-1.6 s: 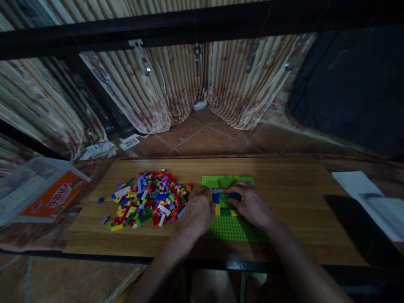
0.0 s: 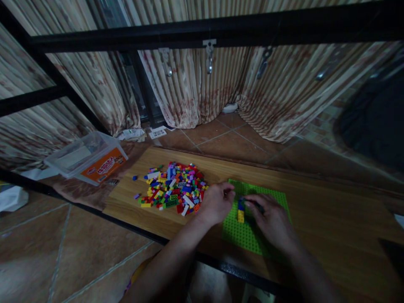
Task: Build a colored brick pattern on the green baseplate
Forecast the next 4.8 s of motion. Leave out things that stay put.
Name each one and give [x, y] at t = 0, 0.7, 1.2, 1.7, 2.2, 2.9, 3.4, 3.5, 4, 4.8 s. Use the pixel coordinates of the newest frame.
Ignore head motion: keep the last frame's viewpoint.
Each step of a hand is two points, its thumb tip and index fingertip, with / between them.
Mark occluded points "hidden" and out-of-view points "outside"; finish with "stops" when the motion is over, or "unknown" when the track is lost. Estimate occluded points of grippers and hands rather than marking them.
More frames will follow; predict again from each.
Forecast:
long light blue brick: [206, 208] [206, 208] [206, 208] [206, 210] [243, 193] [255, 202] [250, 208] stops
dark green brick: hidden hidden hidden hidden [203, 184] [231, 202] [235, 206] [234, 207] hidden hidden
left hand: [233, 193]/[237, 190] [243, 203]/[246, 197] [204, 173]/[207, 169] [199, 174]/[202, 172] [207, 185]/[212, 184] [235, 206]/[241, 204] [237, 210]/[242, 206] [237, 211]/[243, 207] [241, 215]/[248, 207] [244, 223]/[248, 208]
right hand: [248, 203]/[243, 201] [247, 203]/[243, 200] [217, 212]/[211, 208] [209, 212]/[206, 210] [246, 191]/[241, 191] [263, 205]/[257, 204] [256, 209]/[250, 209] [256, 210]/[251, 211] stops

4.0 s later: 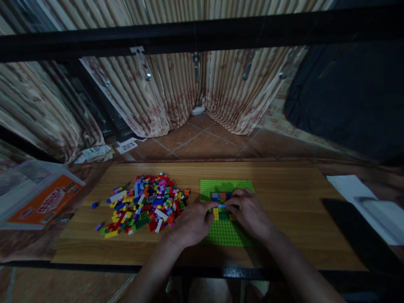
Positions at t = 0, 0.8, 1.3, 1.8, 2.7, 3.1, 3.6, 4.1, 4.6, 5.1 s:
left hand: [213, 215]/[220, 205] [217, 223]/[220, 205] [217, 227]/[222, 213] [218, 226]/[223, 209] [218, 202]/[225, 192] [207, 203]/[217, 195] [209, 205]/[219, 197] [212, 207]/[221, 201] [213, 217]/[218, 203] [215, 216]/[218, 205]
right hand: [227, 206]/[224, 208] [227, 205]/[224, 210] [226, 206]/[225, 213] [226, 207]/[223, 211] [226, 204]/[221, 198] [232, 201]/[227, 199] [227, 203]/[222, 201] stops

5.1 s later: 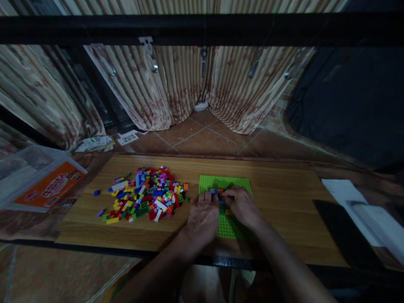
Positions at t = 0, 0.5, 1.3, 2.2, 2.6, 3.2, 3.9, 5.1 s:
small orange brick: [186, 186] [186, 186] [186, 186] [198, 184] [231, 193] [227, 196] [227, 196] hidden
left hand: [212, 210]/[216, 200] [208, 201]/[213, 193] [160, 175]/[166, 172] [171, 178]/[176, 176] [188, 186]/[192, 185] [194, 187]/[198, 187] [194, 188]/[197, 186] [220, 219]/[219, 197]
right hand: [225, 197]/[219, 199] [240, 183]/[238, 182] [195, 202]/[192, 199] [198, 186]/[195, 183] [231, 196]/[228, 194] [227, 199]/[224, 198] [226, 197]/[226, 196] [225, 191]/[231, 193]

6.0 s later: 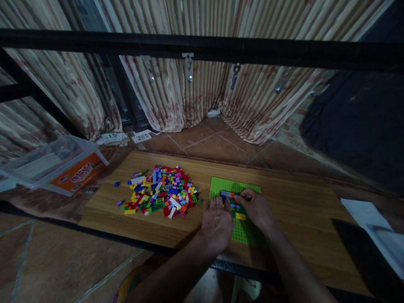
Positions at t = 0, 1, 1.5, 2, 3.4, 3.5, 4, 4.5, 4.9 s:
tiny dark brick: hidden [195, 193] [211, 192] [239, 192] [232, 197] [232, 197] [234, 199] hidden hidden
left hand: [233, 223]/[227, 200] [179, 175]/[183, 176] [187, 180]/[189, 180] [198, 185]/[200, 184] [199, 185]/[200, 184] [198, 185]/[200, 184] [189, 180]/[192, 185] [184, 178]/[188, 180] [184, 179]/[188, 179]
right hand: [236, 194]/[240, 200] [200, 197]/[196, 195] [214, 193]/[213, 192] [242, 193]/[240, 193] [232, 197]/[236, 200] [232, 197]/[236, 200] [231, 198]/[237, 202] [226, 192]/[229, 196] [198, 208]/[196, 198]

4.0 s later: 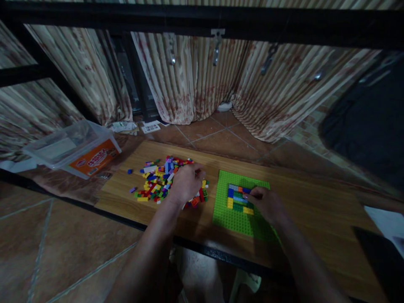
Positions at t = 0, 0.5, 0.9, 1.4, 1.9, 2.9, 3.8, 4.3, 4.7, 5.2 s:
lime green brick: [205, 194] [205, 194] [205, 194] [206, 194] [205, 193] [220, 192] [239, 200] [237, 201] [245, 202] [240, 202]
left hand: [203, 173]/[205, 178] [198, 170]/[202, 172] [198, 170]/[201, 172] [199, 171]/[201, 174] [201, 173]/[203, 174] [219, 192]/[226, 179] [227, 199]/[232, 194] [228, 201]/[233, 196] [229, 201]/[233, 197] [235, 208]/[237, 200]
right hand: [244, 194]/[249, 199] [240, 188]/[242, 192] [210, 201]/[208, 191] [206, 199]/[205, 189] [207, 198]/[205, 191] [220, 196]/[216, 191] [242, 204]/[239, 199] [240, 204]/[238, 199] [247, 206]/[245, 203] [249, 204]/[246, 203]

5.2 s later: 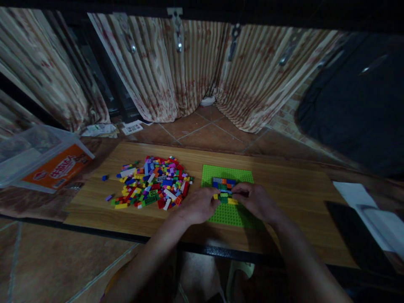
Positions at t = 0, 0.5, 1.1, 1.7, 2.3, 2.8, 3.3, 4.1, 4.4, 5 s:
small red-orange brick: hidden hidden hidden hidden hidden [178, 202] [178, 202] [178, 202] [178, 203] [204, 184]
left hand: [219, 201]/[222, 193] [220, 202]/[222, 193] [223, 203]/[225, 195] [228, 206]/[227, 197] [227, 205]/[226, 197] [226, 217]/[228, 201] [232, 215]/[231, 214] [166, 160]/[171, 156] [172, 164]/[176, 159] [202, 187]/[210, 190]
right hand: [233, 196]/[231, 195] [226, 196]/[223, 196] [230, 192]/[225, 195] [231, 191]/[228, 196] [232, 188]/[234, 194] [230, 192]/[237, 198] [229, 193]/[236, 200] [186, 203]/[178, 196] [181, 204]/[174, 202] [205, 180]/[205, 187]

